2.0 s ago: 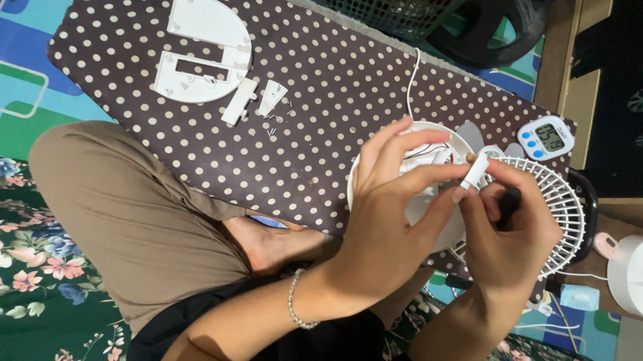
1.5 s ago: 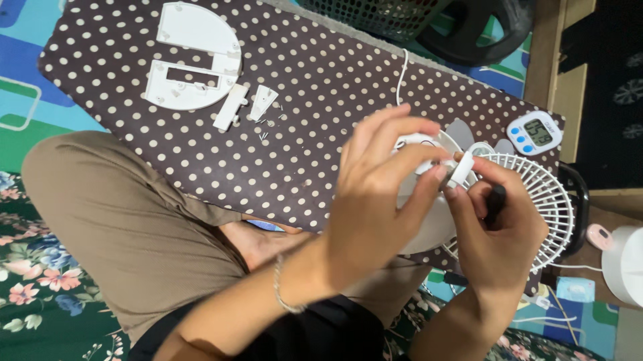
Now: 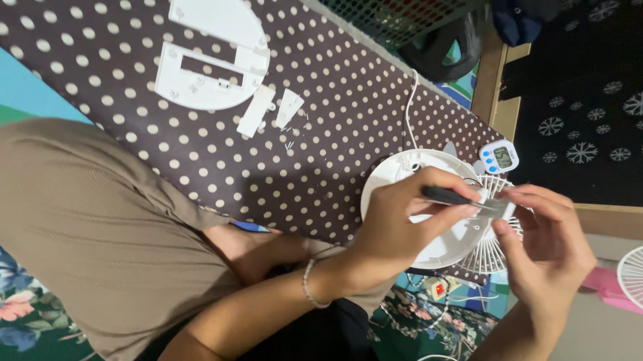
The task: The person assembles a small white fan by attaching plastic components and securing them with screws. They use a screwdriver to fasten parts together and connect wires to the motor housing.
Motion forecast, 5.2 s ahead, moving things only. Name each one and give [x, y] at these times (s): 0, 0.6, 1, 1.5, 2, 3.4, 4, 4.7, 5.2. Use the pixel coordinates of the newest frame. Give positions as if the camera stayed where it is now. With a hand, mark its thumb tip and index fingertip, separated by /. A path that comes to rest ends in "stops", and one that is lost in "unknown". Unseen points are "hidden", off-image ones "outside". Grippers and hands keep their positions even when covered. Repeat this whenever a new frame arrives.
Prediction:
black-handled screwdriver: [454, 199] [467, 201] [467, 198] [467, 194] [478, 199] hidden hidden hidden [501, 207]
white rounded plastic hinge piece: [501, 210] [517, 212] [519, 211] [518, 210] [521, 211] hidden hidden [520, 218] [520, 215]
left hand: [472, 213]/[471, 196] [480, 214]/[479, 204] [482, 211]/[480, 204] [480, 206]/[480, 199] [489, 210]/[487, 203] [486, 206]/[511, 194] [485, 207]/[507, 197] [494, 211]/[527, 187] [487, 207]/[513, 191]
right hand: [493, 222]/[521, 197] [512, 220]/[537, 207] [514, 217]/[541, 205] [511, 217]/[538, 204] [511, 218]/[537, 204] [515, 214]/[539, 200] [510, 216]/[536, 203] [513, 219]/[540, 206] [531, 219]/[545, 214]

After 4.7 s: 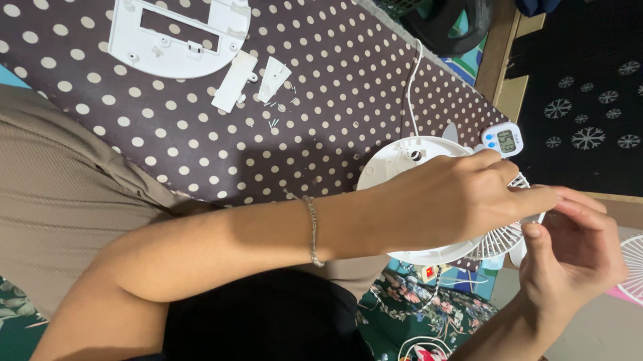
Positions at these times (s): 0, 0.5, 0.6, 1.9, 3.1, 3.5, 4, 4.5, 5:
black-handled screwdriver: hidden [519, 209] [518, 208] [204, 105] [243, 97] [244, 97] [246, 98] [241, 103] [220, 99]
left hand: [509, 212]/[555, 189] [502, 207]/[536, 191] [502, 206]/[534, 190] [226, 108]/[222, 99] [242, 105]/[242, 92] [243, 106]/[241, 90] [246, 105]/[245, 89] [248, 115]/[244, 93] [226, 106]/[225, 90]
right hand: [527, 219]/[558, 206] [547, 220]/[561, 214] [544, 215]/[554, 214] [308, 143]/[311, 142] [280, 114]/[274, 103] [276, 120]/[276, 104] [308, 108]/[313, 104] [303, 108]/[308, 102] [315, 113]/[317, 96]

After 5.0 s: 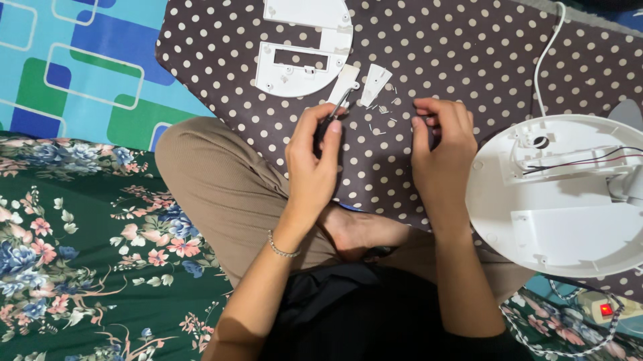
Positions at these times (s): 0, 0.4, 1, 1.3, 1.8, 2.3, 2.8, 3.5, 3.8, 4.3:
black-handled screwdriver: [332, 116] [333, 113] [335, 117] [335, 116] [336, 115] [340, 117] [554, 184] [548, 183] [576, 177] [592, 171]
white rounded plastic hinge piece: hidden hidden hidden hidden hidden hidden outside [632, 192] [632, 198] [628, 186]
small silver screw: hidden hidden [405, 121] [399, 114] [397, 116] [499, 154] outside hidden hidden hidden
left hand: [336, 122]/[336, 108] [330, 123]/[332, 108] [335, 123]/[337, 110] [335, 121]/[336, 108] [336, 119]/[337, 106] [345, 120]/[346, 108] [605, 217]/[617, 185] [611, 219]/[611, 172] [614, 224]/[608, 174] [630, 219]/[608, 169]
right hand: [419, 120]/[420, 104] [395, 94]/[403, 94] [410, 112]/[414, 113] [410, 113]/[408, 112] [405, 117]/[399, 109] [417, 121]/[423, 117] outside outside outside [632, 203]/outside

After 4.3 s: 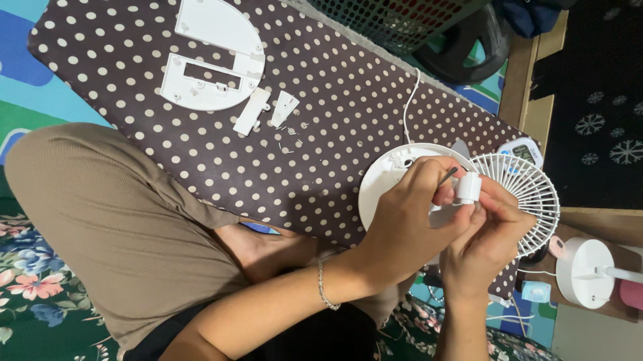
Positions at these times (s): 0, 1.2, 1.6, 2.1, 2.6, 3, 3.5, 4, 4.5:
black-handled screwdriver: [446, 176] [450, 157] [453, 152] [453, 153] [445, 150] [448, 153] [446, 157] [450, 157] [448, 162]
white rounded plastic hinge piece: [468, 188] [470, 196] [471, 195] [465, 200] [466, 203] [467, 202] [474, 203] [472, 205] [469, 215]
left hand: [471, 209]/[455, 174] [459, 182]/[456, 171] [460, 203]/[452, 173] [451, 205]/[437, 161] [448, 202]/[431, 166] [459, 203]/[438, 163] [459, 203]/[437, 163] [460, 207]/[440, 166] [455, 215]/[443, 178]
right hand: [473, 200]/[487, 200] [487, 200]/[493, 201] [485, 198]/[490, 198] [485, 203]/[494, 204] [479, 211]/[512, 205] [467, 225]/[482, 218] [480, 217]/[506, 210] [473, 220]/[492, 213] [492, 185]/[504, 142]

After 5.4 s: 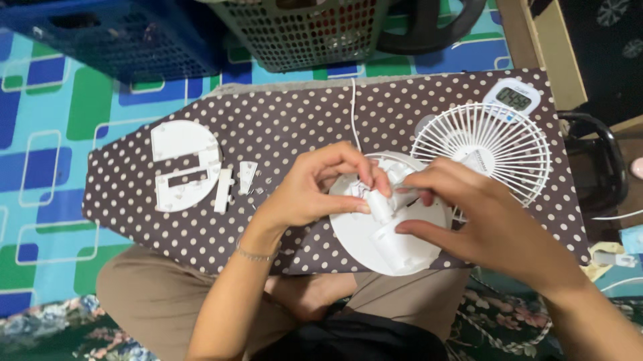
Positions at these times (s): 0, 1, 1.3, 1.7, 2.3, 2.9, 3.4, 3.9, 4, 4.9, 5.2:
black-handled screwdriver: [410, 190] [402, 192] [415, 171] [403, 192] [400, 196] [396, 196] [392, 198] [399, 205] [408, 204] [410, 215] [415, 212]
white rounded plastic hinge piece: [379, 206] [365, 187] [368, 187] [370, 190] [369, 190] [369, 189] [365, 192] stops
left hand: [367, 213]/[366, 183] [374, 204]/[355, 181] [375, 202]/[357, 183] [376, 205]/[358, 183] [377, 208]/[358, 183] [375, 206]/[358, 182] [370, 207]/[354, 182] [371, 210]/[356, 184] [374, 208]/[358, 185] stops
right hand: [402, 228]/[397, 185] [382, 205]/[382, 176] [413, 189]/[401, 169] [437, 206]/[417, 183] [437, 215]/[417, 189] [447, 217]/[419, 183] [423, 223]/[425, 208] [397, 200]/[414, 233] [403, 223]/[415, 223] [398, 198]/[421, 232] [413, 225]/[417, 204]

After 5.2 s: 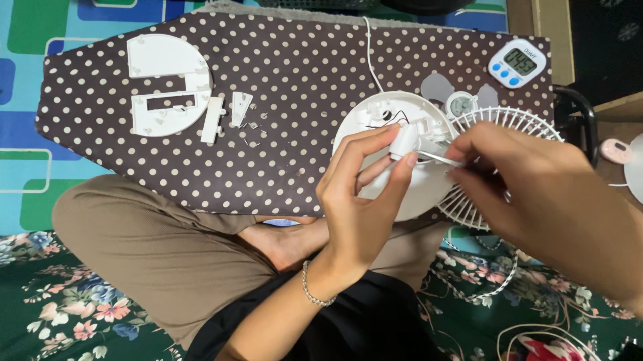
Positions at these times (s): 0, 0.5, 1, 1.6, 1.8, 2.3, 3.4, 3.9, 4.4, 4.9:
black-handled screwdriver: [454, 163] [450, 154] [445, 152] [464, 161] [443, 147] [437, 143] [441, 146] [441, 143] [439, 147] [437, 141]
right hand: [450, 177]/[457, 154] [474, 184]/[469, 150] [463, 177]/[468, 151] [452, 171]/[455, 152] [489, 156]/[464, 134] [448, 146]/[444, 160] [488, 159]/[473, 137] [449, 135]/[447, 165] [483, 160]/[462, 136] [450, 136]/[450, 160]

